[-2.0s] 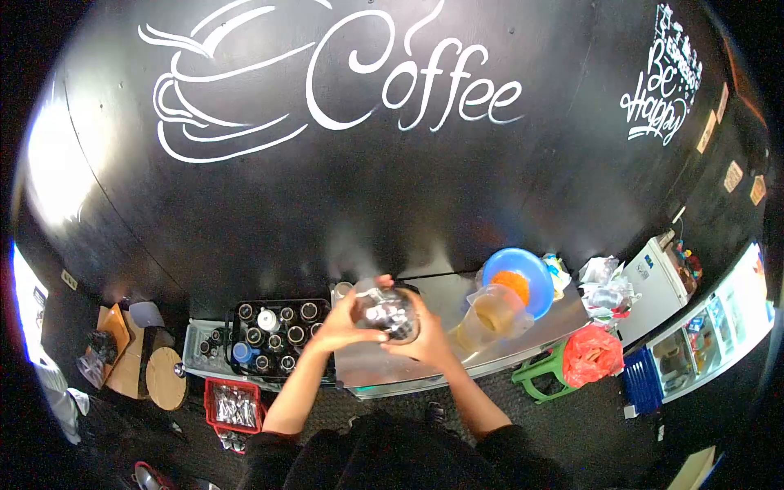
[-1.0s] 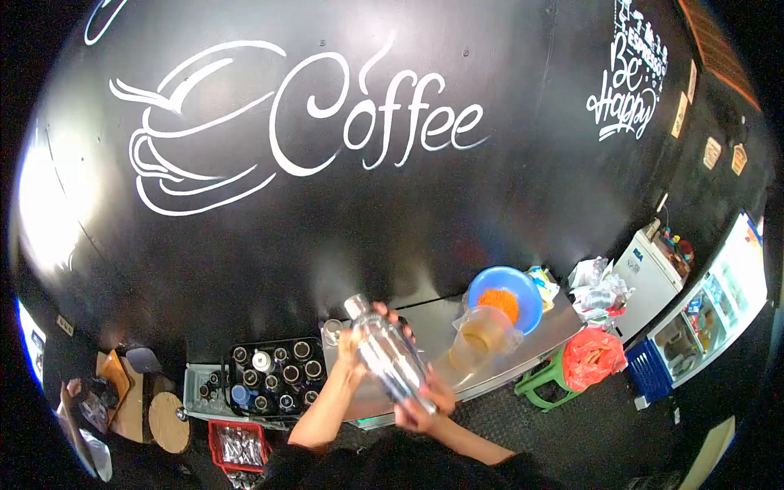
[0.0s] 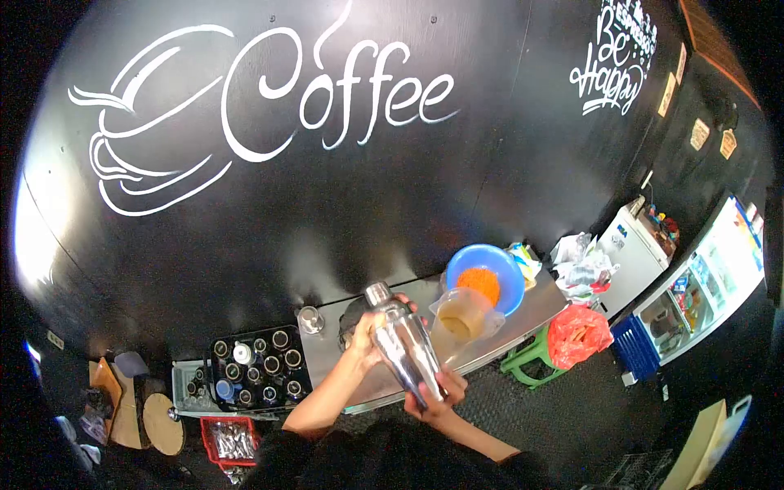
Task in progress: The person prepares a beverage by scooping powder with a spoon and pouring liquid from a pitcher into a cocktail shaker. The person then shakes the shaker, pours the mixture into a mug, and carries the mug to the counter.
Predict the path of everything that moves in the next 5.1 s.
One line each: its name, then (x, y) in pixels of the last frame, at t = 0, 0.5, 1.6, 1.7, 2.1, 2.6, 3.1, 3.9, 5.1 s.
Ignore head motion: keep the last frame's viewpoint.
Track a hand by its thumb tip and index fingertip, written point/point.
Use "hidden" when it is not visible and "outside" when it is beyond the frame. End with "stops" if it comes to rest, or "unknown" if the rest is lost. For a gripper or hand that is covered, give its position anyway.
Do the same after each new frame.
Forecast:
steel cocktail shaker cup: (414, 364) (426, 339) (440, 348) (443, 340) (420, 371) (389, 366) (355, 379) (365, 370) (375, 367)
domed steel shaker lid: (386, 307) (382, 291) (382, 327) (388, 330) (364, 346) (346, 359) (347, 359) (361, 356) (373, 330)
left hand: (380, 309)/(403, 303) (386, 296)/(393, 281) (370, 315)/(375, 315) (372, 310)/(376, 311) (353, 327)/(362, 322) (340, 338)/(342, 337) (359, 356)/(353, 356) (360, 379)/(346, 364) (387, 366)/(373, 334)
right hand: (406, 384)/(419, 374) (422, 363)/(447, 339) (462, 353)/(478, 339) (453, 342)/(466, 331) (430, 369)/(448, 355) (405, 358)/(411, 355) (342, 393)/(358, 353) (360, 375)/(360, 338) (369, 356)/(368, 311)

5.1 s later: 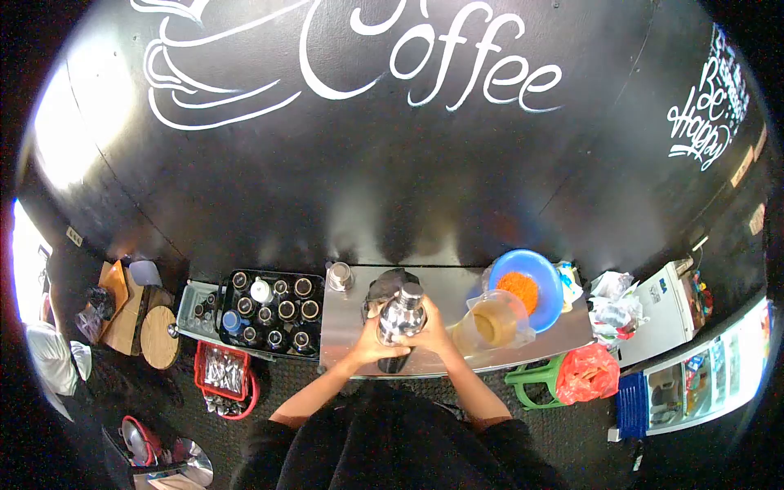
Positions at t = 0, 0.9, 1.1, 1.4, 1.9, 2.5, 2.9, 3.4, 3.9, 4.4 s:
steel cocktail shaker cup: (393, 349) (427, 355) (421, 349) (422, 348) (424, 339) (385, 340) stops
domed steel shaker lid: (404, 310) (440, 308) (443, 306) (444, 305) (445, 296) (428, 337) (419, 343) (410, 337) (408, 340) (432, 314)
left hand: (407, 351)/(402, 313) (439, 352)/(437, 315) (444, 342)/(431, 306) (438, 352)/(434, 316) (434, 365)/(431, 316) (400, 359)/(377, 323) (399, 359)/(372, 326) (396, 361)/(371, 328) (392, 360)/(371, 331) (307, 352)/(311, 344)
right hand: (392, 337)/(406, 288) (437, 342)/(436, 287) (423, 332)/(443, 286) (429, 336)/(437, 289) (445, 314)/(438, 284) (426, 322)/(423, 323) (411, 332)/(415, 326) (397, 336)/(418, 319) (402, 354)/(401, 324) (373, 356)/(383, 321)

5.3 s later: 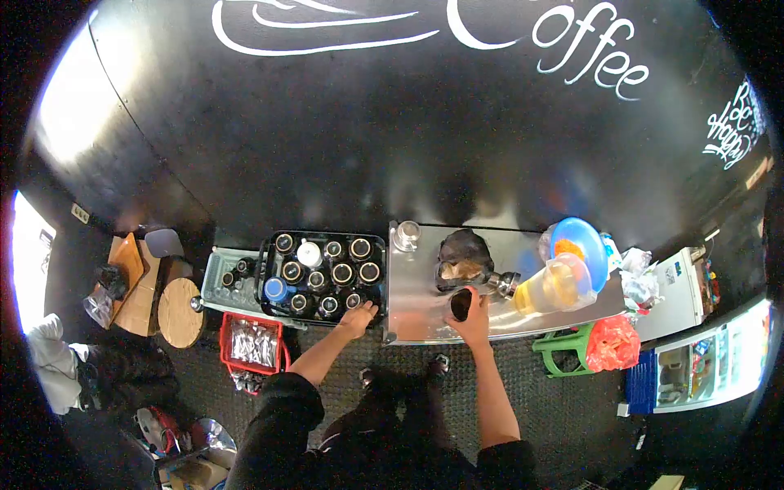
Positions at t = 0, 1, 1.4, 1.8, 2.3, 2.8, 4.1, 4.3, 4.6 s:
steel cocktail shaker cup: (462, 305) (463, 303) (488, 300) (493, 302) (486, 301) (477, 305) stops
dark mug with white interior: hidden (407, 306) (440, 301) stops
left hand: (360, 327)/(373, 310) (391, 308)/(387, 314) (427, 306)/(424, 313) (434, 314)/(428, 316) (420, 307)/(423, 310) stops
right hand: (449, 320)/(469, 286) (453, 319)/(473, 285) (480, 318)/(492, 281) (483, 320)/(501, 282) (478, 318)/(492, 284) (475, 323)/(481, 286) (475, 324)/(471, 285) stops

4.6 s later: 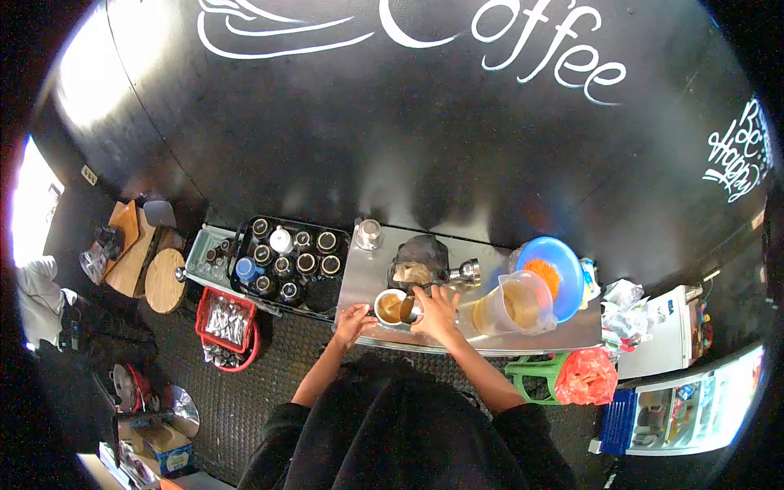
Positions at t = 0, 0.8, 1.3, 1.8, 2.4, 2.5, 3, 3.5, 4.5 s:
steel cocktail shaker cup: (415, 310) (417, 309) (416, 309) (417, 309) (415, 309) (414, 308) (414, 308) (426, 307) (449, 301)
right hand: (414, 331)/(416, 288) (414, 329)/(416, 287) (416, 329)/(413, 288) (416, 329)/(411, 287) (415, 328)/(409, 288) (416, 327)/(408, 287) (418, 326)/(408, 286) (421, 325)/(427, 284) (438, 317)/(468, 290)

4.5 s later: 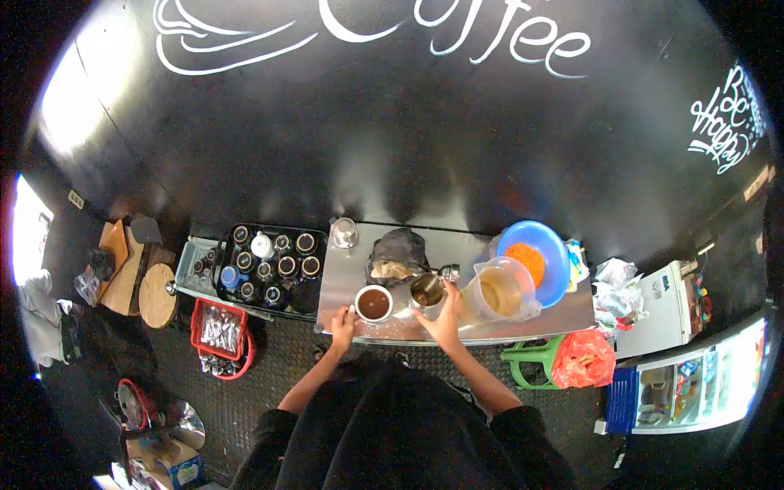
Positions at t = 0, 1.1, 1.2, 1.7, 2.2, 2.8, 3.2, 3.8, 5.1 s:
dark mug with white interior: (374, 304) (364, 307) (358, 312) (293, 383) (240, 468) outside hidden hidden hidden
left hand: (353, 307)/(355, 311) (335, 310)/(341, 317) (326, 317)/(334, 324) (270, 384)/(281, 390) (233, 473)/(244, 475) outside unknown
right hand: (416, 311)/(444, 282) (371, 331)/(375, 271) (366, 337)/(360, 281) (314, 401)/(285, 362) (265, 476)/(223, 451) outside unknown

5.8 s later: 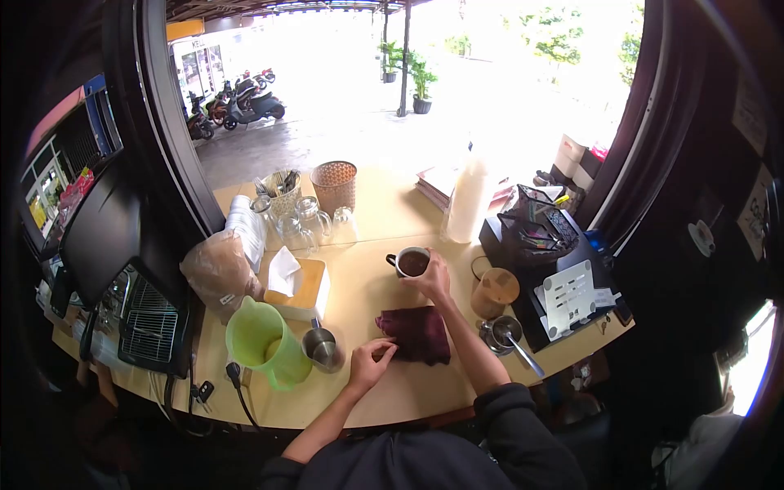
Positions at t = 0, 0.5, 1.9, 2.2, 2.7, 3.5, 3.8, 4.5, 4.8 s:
dark mug with white interior: (413, 263) (414, 235) (426, 212) (428, 213) (429, 209) (429, 209) (429, 209) (429, 209) hidden
left hand: (394, 347)/(394, 345) (392, 345)/(394, 341) (377, 350)/(392, 335) (376, 349)/(393, 335) (378, 349)/(392, 336) (412, 380)/(416, 354) (442, 435)/(457, 413) outside unknown
right hand: (404, 279)/(428, 250) (403, 247)/(427, 222) (407, 241)/(431, 218) (398, 247)/(426, 217) (397, 244)/(425, 214) (428, 357)/(442, 338) (446, 429)/(459, 419) outside unknown

